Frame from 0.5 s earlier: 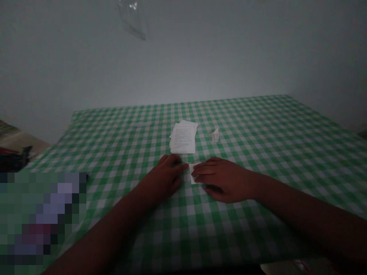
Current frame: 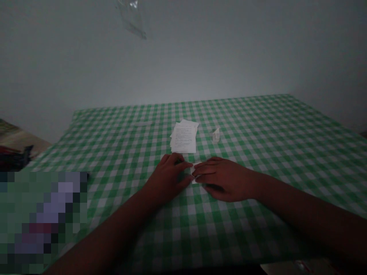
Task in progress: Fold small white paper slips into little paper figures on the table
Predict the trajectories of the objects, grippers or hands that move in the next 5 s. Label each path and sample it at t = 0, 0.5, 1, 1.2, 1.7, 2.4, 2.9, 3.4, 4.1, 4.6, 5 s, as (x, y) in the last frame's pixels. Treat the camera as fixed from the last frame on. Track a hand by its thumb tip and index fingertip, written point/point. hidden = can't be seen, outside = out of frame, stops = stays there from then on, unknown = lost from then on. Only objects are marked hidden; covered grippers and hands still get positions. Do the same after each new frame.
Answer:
right hand: (208, 189)/(194, 185) (206, 187)/(195, 185) (205, 184)/(195, 184) (205, 186)/(196, 185) (205, 186)/(195, 185) (205, 186)/(196, 185) (205, 183)/(197, 184) (205, 180)/(201, 184) (207, 179)/(203, 182) (205, 176)/(204, 178) (202, 163)/(202, 166)

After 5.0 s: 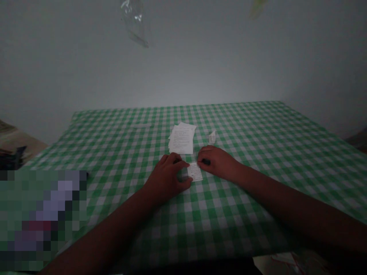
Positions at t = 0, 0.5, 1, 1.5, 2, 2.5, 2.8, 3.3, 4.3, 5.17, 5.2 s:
small folded white paper slip: (194, 172) (194, 173) (194, 172) (195, 172) (195, 172) (195, 174) (195, 174) (195, 172) (196, 179) stops
left hand: (189, 179)/(191, 166) (190, 179)/(191, 168) (193, 181)/(190, 168) (195, 181)/(199, 172) (195, 182)/(200, 171) (195, 181)/(199, 171) (194, 181)/(198, 169) (195, 182)/(199, 168) (195, 188)/(201, 177) (198, 189)/(200, 178) (198, 189)/(200, 179)
right hand: (199, 164)/(199, 166) (200, 172)/(197, 169) (200, 165)/(199, 162) (201, 166)/(199, 167) (199, 169)/(201, 171) (204, 182)/(204, 185) (204, 180)/(204, 182) (200, 167)/(200, 170) (204, 178)/(202, 170) (204, 186)/(203, 174) (204, 187)/(203, 175)

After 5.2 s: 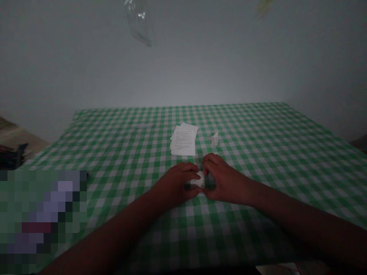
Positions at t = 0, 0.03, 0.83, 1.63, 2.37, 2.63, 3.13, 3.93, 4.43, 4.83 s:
right hand: (207, 190)/(206, 177) (207, 190)/(206, 178) (207, 170)/(210, 163) (207, 170)/(211, 163) (209, 190)/(208, 178) (208, 180)/(211, 170) (208, 179)/(211, 170) (207, 176)/(212, 169) (208, 187)/(210, 177) (206, 170)/(212, 164)

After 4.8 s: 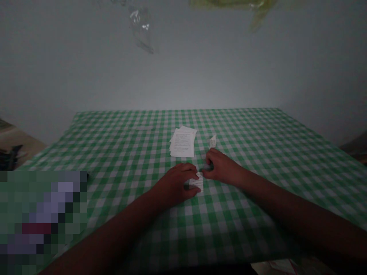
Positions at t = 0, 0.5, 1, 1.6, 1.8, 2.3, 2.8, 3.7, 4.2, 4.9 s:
left hand: (198, 192)/(201, 181) (197, 192)/(200, 181) (198, 192)/(201, 181) (199, 193)/(201, 182) (199, 193)/(200, 182) (198, 192)/(201, 181) (198, 192)/(201, 182) (198, 192)/(201, 182) (191, 198)/(196, 179) (188, 190)/(191, 177)
right hand: (205, 172)/(210, 166) (205, 189)/(208, 179) (204, 174)/(210, 167) (205, 186)/(209, 177) (204, 190)/(208, 179) (204, 172)/(210, 166) (206, 189)/(209, 179) (204, 175)/(210, 169) (207, 164)/(204, 162) (198, 194)/(195, 188)

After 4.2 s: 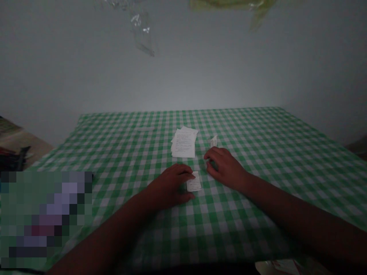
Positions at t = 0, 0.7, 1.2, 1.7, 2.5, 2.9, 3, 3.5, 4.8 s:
left hand: (192, 197)/(197, 179) (189, 190)/(192, 177) (193, 183)/(187, 181) (198, 195)/(200, 186) (193, 192)/(203, 186) (189, 196)/(198, 192) (188, 194)/(195, 192) (186, 192)/(184, 192) (192, 192)/(197, 191)
right hand: (208, 164)/(204, 162) (199, 194)/(196, 188) (194, 190)/(197, 187) (201, 182)/(199, 179) (208, 184)/(201, 185) (212, 188)/(203, 187) (212, 188)/(205, 188) (213, 187)/(207, 187) (203, 176)/(202, 177)

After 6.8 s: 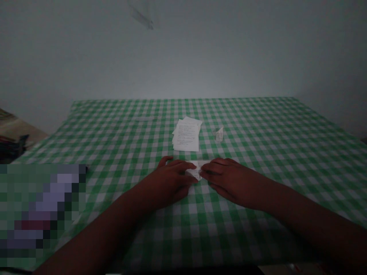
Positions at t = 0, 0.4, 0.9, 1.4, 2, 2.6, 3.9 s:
right hand: (211, 185)/(201, 178) (212, 185)/(200, 178) (211, 187)/(199, 174) (210, 186)/(198, 173) (210, 186)/(198, 175) (213, 184)/(201, 172) (202, 174)/(204, 161)

